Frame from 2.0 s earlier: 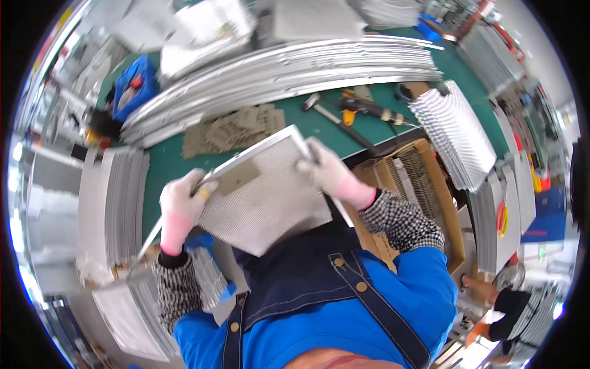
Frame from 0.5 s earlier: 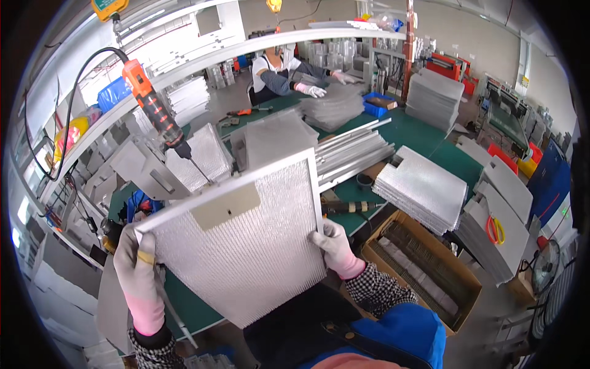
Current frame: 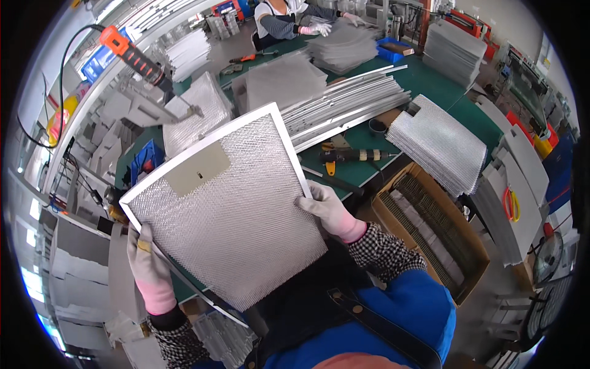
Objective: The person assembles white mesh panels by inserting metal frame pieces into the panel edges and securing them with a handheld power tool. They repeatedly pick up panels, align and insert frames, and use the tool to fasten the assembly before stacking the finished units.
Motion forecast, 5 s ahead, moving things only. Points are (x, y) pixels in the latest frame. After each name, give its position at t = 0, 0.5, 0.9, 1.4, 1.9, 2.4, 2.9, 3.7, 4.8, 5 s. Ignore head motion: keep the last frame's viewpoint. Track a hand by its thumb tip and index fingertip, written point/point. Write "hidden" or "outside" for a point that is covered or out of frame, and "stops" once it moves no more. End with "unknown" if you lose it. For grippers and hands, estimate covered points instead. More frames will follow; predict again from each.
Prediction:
mesh filter panel with metal frame: (230, 208) (226, 219) (229, 218) (236, 211) (262, 200) (248, 181) (225, 222) (263, 282) stops
left hand: (143, 225)/(144, 208) (165, 230)/(169, 223) (189, 258)/(190, 249) (209, 266)/(211, 261) (230, 275)/(231, 267) (219, 279)/(203, 266) (293, 280)/(286, 259) (232, 256)/(228, 250) (247, 246)/(241, 238) (249, 251)/(247, 245)
right hand: (297, 199)/(291, 195) (291, 205)/(287, 203) (289, 202)/(285, 201) (295, 192)/(290, 190) (321, 188)/(315, 187) (325, 177)/(314, 169) (232, 184)/(235, 171) (251, 240)/(252, 236) (269, 230)/(269, 224) (268, 232)/(272, 226)

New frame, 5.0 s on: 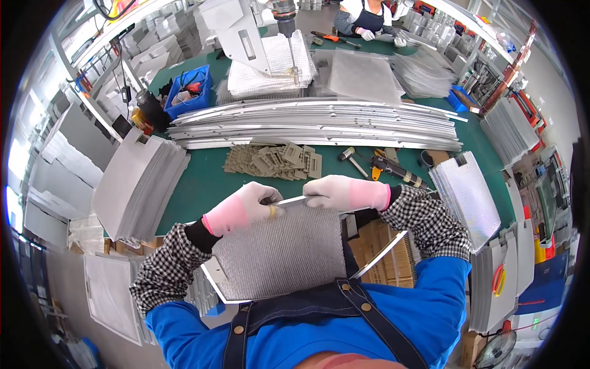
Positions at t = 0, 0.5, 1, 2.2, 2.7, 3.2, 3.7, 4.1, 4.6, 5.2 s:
mesh filter panel with metal frame: (278, 251) (277, 251) (278, 247) (249, 226) (292, 185) (275, 219) (289, 222) (307, 228) (312, 230) (305, 227)
left hand: (280, 214)/(278, 208) (294, 211)/(289, 205) (304, 209)/(302, 202) (219, 188)/(215, 183) (220, 165)/(225, 165) (269, 153)/(270, 124) (257, 193)/(251, 183) (269, 188)/(268, 176) (298, 191)/(267, 156) (270, 196)/(265, 182)
right hand: (308, 205)/(309, 200) (328, 206)/(330, 201) (324, 201)/(327, 200) (322, 236)/(322, 219) (361, 145)/(360, 130) (279, 158)/(278, 154) (312, 177)/(307, 165) (290, 188)/(291, 179) (307, 196)/(305, 186) (304, 193)/(288, 181)

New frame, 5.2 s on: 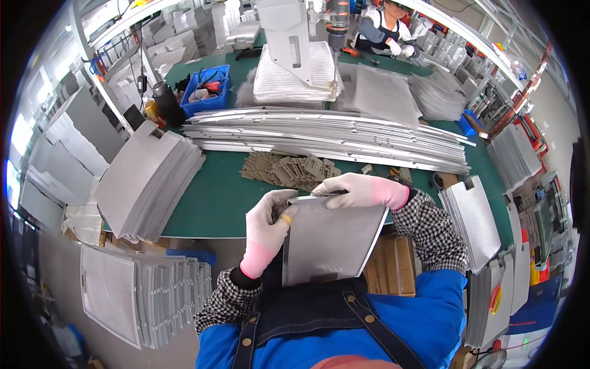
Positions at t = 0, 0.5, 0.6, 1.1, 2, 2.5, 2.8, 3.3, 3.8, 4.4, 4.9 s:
mesh filter panel with metal frame: (327, 240) (326, 240) (320, 234) (323, 240) (327, 245) (292, 200) (250, 178) (240, 172) (240, 175) stops
small mallet with black handle: (386, 187) (386, 187) (386, 187) (386, 187) (386, 187) (381, 189) (380, 189) (347, 184) (345, 136) (352, 181) (372, 204)
left hand: (295, 207)/(292, 193) (300, 220)/(300, 202) (288, 207)/(287, 190) (276, 199)/(274, 189) (278, 206)/(280, 205) (307, 126)/(302, 120) (325, 164)/(322, 154) (324, 165)/(311, 149) (323, 160)/(309, 150) (315, 162)/(306, 158) (324, 175)/(316, 171)
right hand: (329, 207)/(312, 193) (337, 210)/(318, 201) (324, 205)/(311, 193) (295, 206)/(306, 195) (300, 218)/(292, 198) (363, 162)/(343, 147) (368, 182)/(372, 176) (346, 169)/(339, 178) (354, 140)/(342, 119) (346, 171)/(341, 160) (361, 82)/(366, 59)

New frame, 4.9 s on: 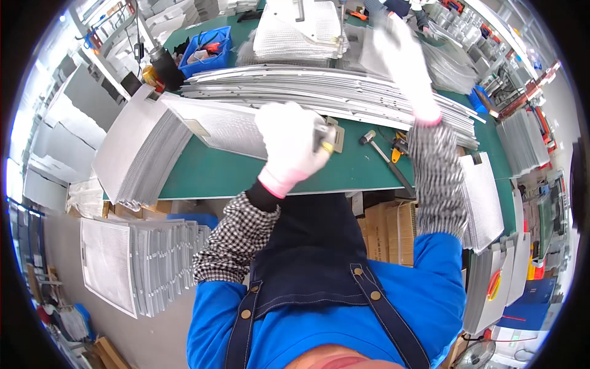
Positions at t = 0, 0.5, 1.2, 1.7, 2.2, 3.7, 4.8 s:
mesh filter panel with metal frame: (238, 129) (261, 116) (259, 114) (258, 115) (244, 186) (318, 191) (283, 173)
orange power screwdriver with gray screw feeder: (318, 9) (347, 31) (338, 41) (333, 43) (395, 66) (308, 76) (333, 12)
left hand: (329, 130)/(321, 123) (343, 121)/(337, 107) (346, 116)/(342, 102) (345, 124)/(341, 103) (139, 180)/(158, 165) (303, 173)/(304, 154) (221, 175)/(222, 175)
right hand: (374, 37)/(381, 17) outside outside outside outside outside/(295, 2) (383, 18)/outside

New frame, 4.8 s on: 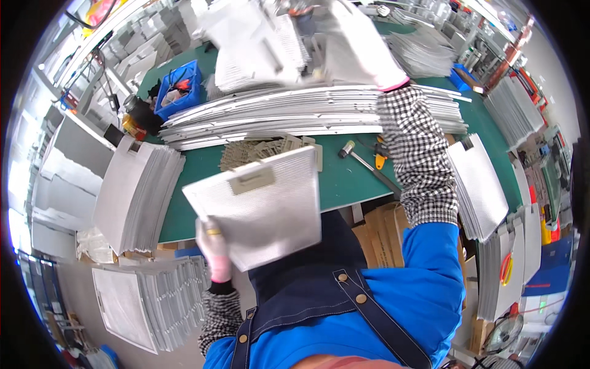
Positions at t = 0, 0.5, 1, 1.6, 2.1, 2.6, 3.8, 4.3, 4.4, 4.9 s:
mesh filter panel with metal frame: (265, 205) (97, 308) (115, 306) stops
orange power screwdriver with gray screw feeder: (281, 28) (276, 36) (270, 45) stops
notched gray mesh sheet: hidden (121, 193) (121, 193) (133, 179) (102, 158) (201, 166) (297, 204) (302, 199) (288, 207) (293, 203)
thin gray mesh sheet: hidden (362, 56) (382, 57) (397, 49) (388, 35) (416, 66) (298, 208) (301, 199) (286, 207) (291, 204)
shiny corrugated mesh sheet: (258, 60) (258, 60) (258, 60) (258, 60) (258, 60) (258, 60) (258, 60) (258, 60) (227, 64) (196, 34)
left hand: (208, 218)/(211, 217) (78, 333)/(82, 333) (85, 306)/(87, 314) (172, 144)/(165, 131) (85, 127)/(75, 119) (72, 195)/(99, 147) (221, 157)/(249, 142) (234, 154)/(261, 142) (217, 173)/(242, 160) (223, 166)/(252, 152)
right hand: (322, 25)/(323, 1) (384, 75)/(393, 70) (416, 49)/(420, 47) (414, 72)/(415, 64) (431, 46)/(428, 41) (437, 102)/(436, 91) (349, 182)/(349, 176) (337, 20)/(331, 12) (278, 54)/(285, 46) (304, 32)/(301, 27)

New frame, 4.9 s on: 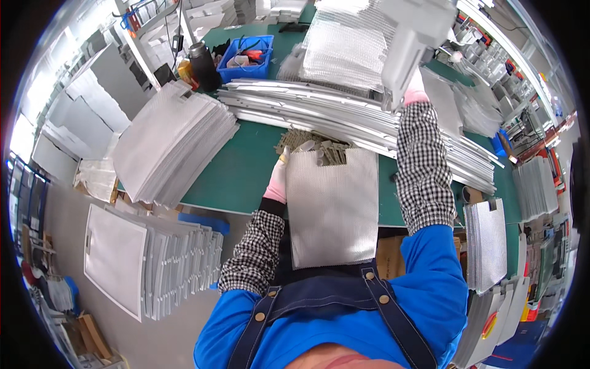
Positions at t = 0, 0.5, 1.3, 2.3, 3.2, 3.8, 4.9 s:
shiny corrugated mesh sheet: (364, 18) (334, 214) (336, 209) (345, 205) hidden hidden hidden
thin gray mesh sheet: (441, 101) (441, 101) (441, 101) (458, 106) (338, 219) (337, 215) (334, 214)
left hand: (285, 147)/(314, 145) (282, 143)/(316, 144) (273, 144)/(303, 145) (277, 142)/(305, 144) (273, 142)/(312, 143) (274, 141)/(312, 143) (272, 144)/(293, 145)
right hand: (399, 55)/(397, 50) (375, 233)/(373, 220) (396, 219)/(394, 211) (470, 116)/(483, 115) (378, 232)/(375, 216) (377, 236)/(375, 219) (305, 196)/(296, 170)

